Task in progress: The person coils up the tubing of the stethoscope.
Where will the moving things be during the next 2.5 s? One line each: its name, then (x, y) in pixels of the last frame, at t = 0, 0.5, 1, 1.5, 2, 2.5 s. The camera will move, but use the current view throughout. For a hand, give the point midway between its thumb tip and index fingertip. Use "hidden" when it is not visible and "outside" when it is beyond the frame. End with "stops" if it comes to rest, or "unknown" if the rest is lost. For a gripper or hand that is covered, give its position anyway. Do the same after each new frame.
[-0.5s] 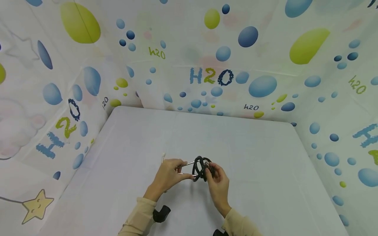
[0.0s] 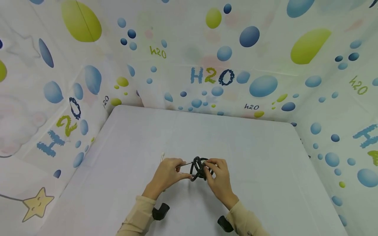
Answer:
stethoscope with black tubing: (197, 168) (195, 167) (194, 166) (195, 162) (197, 157) (197, 157)
left hand: (185, 171) (184, 170) (183, 169) (182, 163) (184, 159) (186, 159)
right hand: (200, 165) (198, 164) (197, 164) (204, 157) (207, 152) (205, 151)

